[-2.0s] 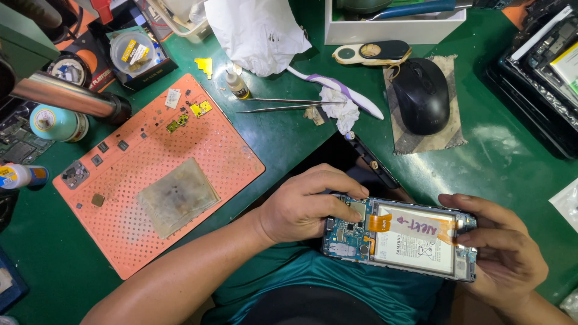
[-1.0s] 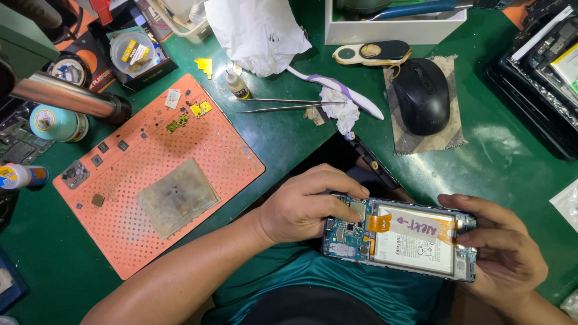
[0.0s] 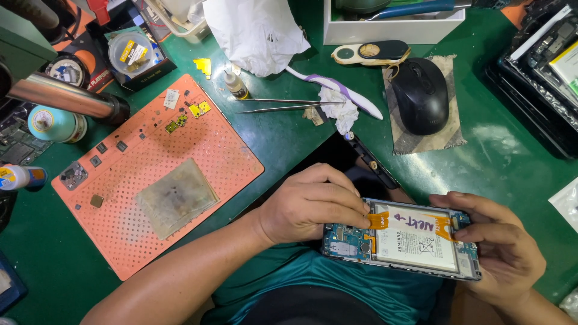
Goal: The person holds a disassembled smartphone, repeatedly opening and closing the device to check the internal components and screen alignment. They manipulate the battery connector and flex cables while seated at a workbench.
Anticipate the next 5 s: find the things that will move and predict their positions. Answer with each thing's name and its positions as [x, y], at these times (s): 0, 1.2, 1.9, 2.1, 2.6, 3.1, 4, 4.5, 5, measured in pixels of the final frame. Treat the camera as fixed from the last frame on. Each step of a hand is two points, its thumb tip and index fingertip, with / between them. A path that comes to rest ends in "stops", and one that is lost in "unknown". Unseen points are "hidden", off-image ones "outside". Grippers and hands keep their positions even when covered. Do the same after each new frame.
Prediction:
disassembled smartphone with exposed battery: [401, 237] [398, 196] [398, 196] [399, 196] [398, 197] [402, 222] [402, 227] stops
left hand: [354, 222]/[368, 219] [371, 209]/[371, 188] [372, 210]/[369, 189] [372, 209]/[370, 190] [372, 212]/[373, 184] [364, 212]/[371, 204] [360, 218]/[369, 215] stops
right hand: [440, 263]/[459, 237] [442, 225]/[474, 175] [442, 224]/[470, 174] [443, 225]/[472, 176] [442, 224]/[470, 175] [439, 239]/[438, 220] [444, 245]/[438, 224] [437, 238]/[432, 223] [445, 235]/[436, 222]

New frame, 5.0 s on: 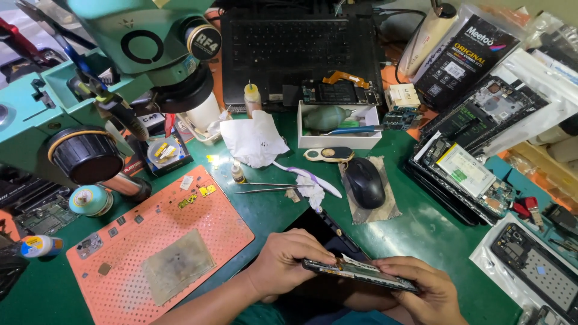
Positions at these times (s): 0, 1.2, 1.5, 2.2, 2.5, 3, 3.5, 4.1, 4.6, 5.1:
left hand: [330, 265]/[333, 260] [334, 270]/[335, 262] [324, 263]/[338, 273] [334, 271]/[340, 268] [335, 268]/[336, 269] [337, 271]/[338, 261] stops
right hand: [394, 282]/[384, 270] [379, 291]/[385, 259] [394, 284]/[413, 233] [396, 287]/[414, 243] [393, 288]/[413, 245] [397, 301]/[402, 249] [389, 281]/[386, 268] [386, 282]/[384, 274] stops

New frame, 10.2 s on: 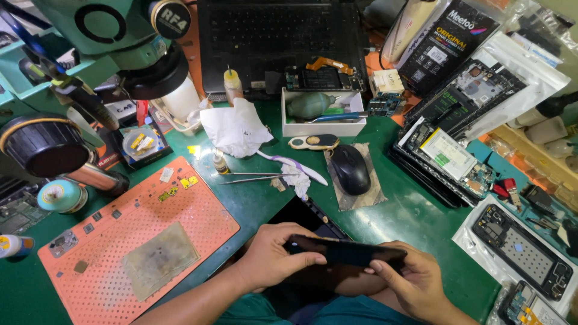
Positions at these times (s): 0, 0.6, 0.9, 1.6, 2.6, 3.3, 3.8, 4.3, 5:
disassembled smartphone with exposed battery: [346, 253] [348, 246] [347, 247] [347, 247] [352, 263] [354, 266] [354, 267] [356, 259] [351, 249]
left hand: [325, 260]/[322, 244] [314, 241]/[315, 238] [315, 242]/[317, 236] [320, 248]/[320, 237] [311, 256]/[324, 256] [310, 268]/[323, 259] [311, 266]/[323, 260] [319, 260]/[322, 249] [323, 255]/[322, 241]
right hand: [375, 263]/[373, 260] [388, 246]/[382, 246] [390, 245]/[382, 243] [390, 246]/[382, 242] [379, 287]/[376, 254] [377, 284]/[373, 257] [376, 281]/[374, 257] [369, 267]/[372, 253] [375, 259]/[375, 253]

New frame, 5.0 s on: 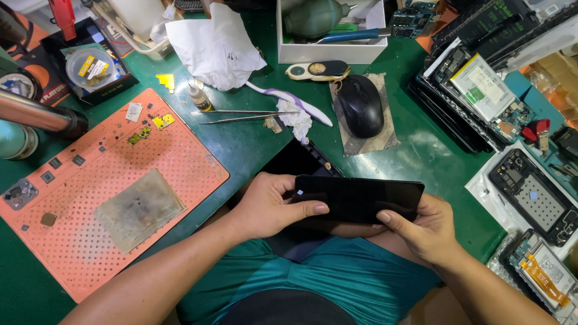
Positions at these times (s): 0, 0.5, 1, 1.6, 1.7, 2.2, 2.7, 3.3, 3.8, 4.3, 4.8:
disassembled smartphone with exposed battery: [358, 200] [358, 200] [357, 200] [357, 200] [357, 200] [357, 201] [357, 201] [357, 201] [358, 201] [354, 234] [333, 270]
left hand: [325, 207]/[325, 191] [325, 207]/[325, 191] [324, 207]/[324, 191] [325, 207]/[325, 192] [325, 207]/[325, 191] [325, 209]/[325, 191] [325, 207]/[324, 191] [325, 208]/[324, 192] [325, 208]/[325, 192] [315, 211]/[318, 159] [279, 248]/[363, 229]
right hand: [384, 209]/[384, 203] [383, 209]/[383, 200] [383, 208]/[382, 203] [384, 207]/[382, 203] [386, 207]/[382, 202] [387, 208]/[383, 201] [387, 207]/[383, 201] [385, 208]/[382, 201] [387, 207]/[383, 203] [390, 270]/[384, 240] outside/[352, 308]

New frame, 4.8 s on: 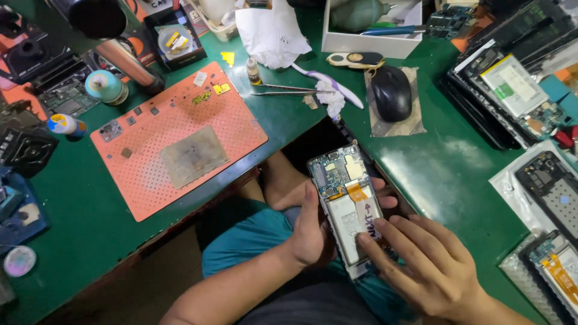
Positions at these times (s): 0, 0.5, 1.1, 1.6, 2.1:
disassembled smartphone with exposed battery: [350, 209] [372, 247] [371, 250] [359, 246] [361, 246]
left hand: [306, 186]/[381, 184] [348, 239]/[401, 232] [340, 236]/[397, 232] [330, 247]/[382, 221] [341, 258]/[380, 219]
right hand: [376, 258]/[362, 238] outside/[382, 317] outside/[386, 287] [368, 276]/[363, 248] [371, 268]/[365, 247]

